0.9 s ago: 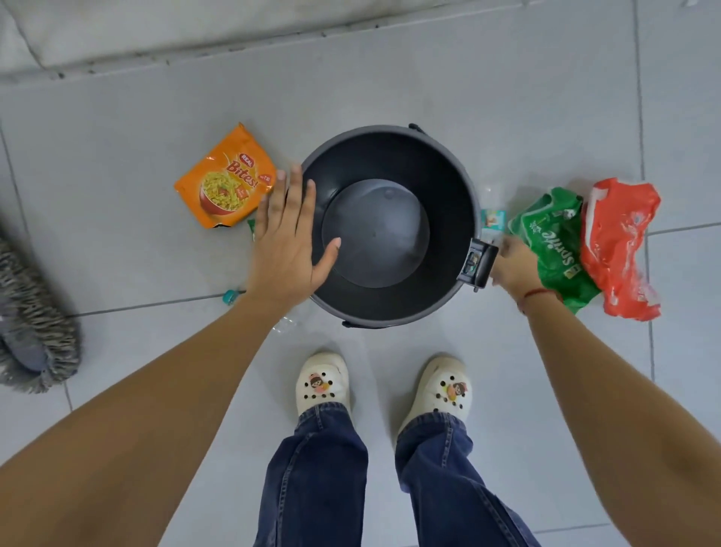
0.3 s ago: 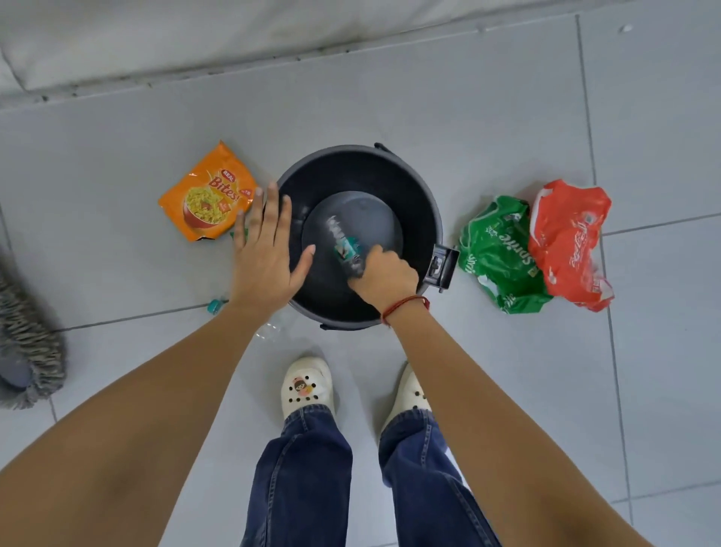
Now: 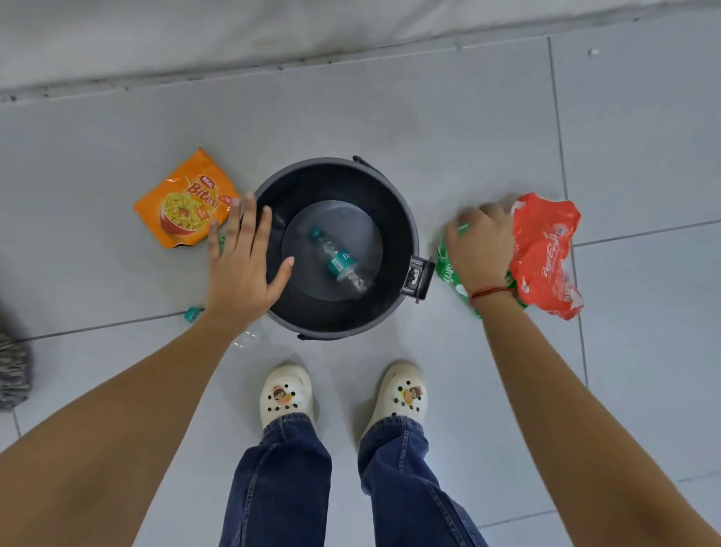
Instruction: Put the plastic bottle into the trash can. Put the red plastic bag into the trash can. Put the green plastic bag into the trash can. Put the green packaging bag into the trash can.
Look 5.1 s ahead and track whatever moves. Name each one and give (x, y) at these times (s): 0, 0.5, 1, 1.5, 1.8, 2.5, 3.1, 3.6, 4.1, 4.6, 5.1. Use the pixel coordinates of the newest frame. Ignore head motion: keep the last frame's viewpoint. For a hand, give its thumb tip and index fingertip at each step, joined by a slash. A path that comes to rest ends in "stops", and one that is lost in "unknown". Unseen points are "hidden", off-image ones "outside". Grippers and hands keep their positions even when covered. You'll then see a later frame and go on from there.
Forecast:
red Coca-Cola plastic bag: (545, 254) (545, 249) (374, 198) (333, 244) (331, 243) (326, 310) stops
green Sprite plastic bag: (453, 266) (453, 266) (453, 266) (453, 266) (453, 266) (446, 233) (490, 171) (320, 250) (324, 242) (327, 250) (327, 250)
small green and silver packet: (222, 242) (222, 242) (222, 242) (222, 242) (222, 242) (222, 242) (222, 242) (222, 242) (222, 242) (222, 242) (232, 272)
left hand: (290, 255)/(265, 208) (291, 256)/(269, 207) (272, 244)/(256, 203) (274, 233)/(251, 197) (276, 233)/(250, 195) (281, 230)/(249, 192) (280, 228)/(250, 193) (265, 232)/(244, 199) (276, 235)/(246, 199) (234, 253)/(199, 218) (244, 268)/(203, 252)
right hand: (457, 222)/(462, 223) (521, 271)/(522, 266) (386, 287)/(390, 235) (314, 282)/(299, 274) (296, 288)/(293, 262) (440, 263)/(477, 235) (538, 215)/(558, 192) (373, 259)/(388, 213) (349, 256)/(378, 214) (380, 212)/(410, 170) (374, 217)/(406, 169)

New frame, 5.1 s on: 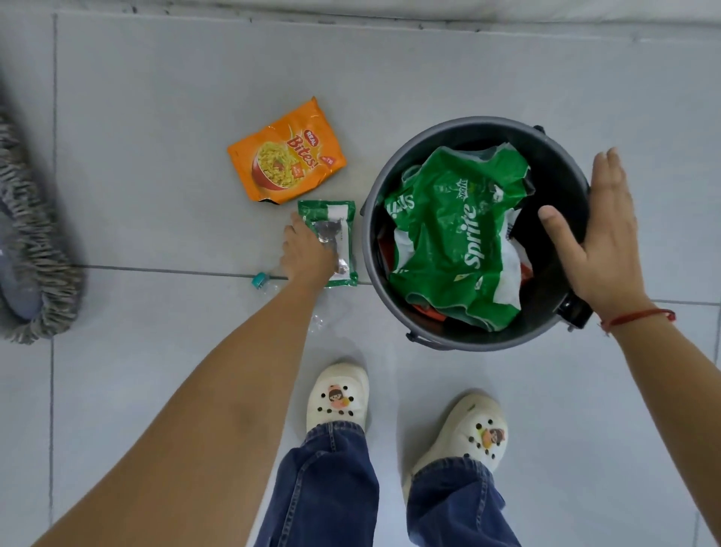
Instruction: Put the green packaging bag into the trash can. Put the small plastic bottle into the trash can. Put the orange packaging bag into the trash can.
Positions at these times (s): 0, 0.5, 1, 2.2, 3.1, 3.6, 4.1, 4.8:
small green and silver packet: (329, 241) (309, 193) (456, 212) (456, 212) (456, 212) (456, 212) hidden hidden
small clear bottle with teal cap: (288, 301) (288, 301) (288, 301) (477, 213) (420, 236) (420, 236) hidden hidden
orange Bites snack packet: (286, 155) (286, 155) (286, 155) (286, 155) (289, 155) (274, 218) (458, 223) (414, 226)
left hand: (331, 242)/(290, 213) (290, 226)/(245, 170) (367, 239)/(327, 214) (473, 258)/(491, 186) (319, 218)/(307, 177) (307, 233)/(301, 225) (515, 279)/(514, 214) (456, 269)/(451, 219)
right hand: (547, 206)/(601, 154) (550, 203)/(610, 156) (549, 203)/(602, 159) (554, 201)/(604, 164) (549, 204)/(601, 165) (542, 202)/(597, 162) (549, 199)/(595, 168) (576, 197)/(594, 168)

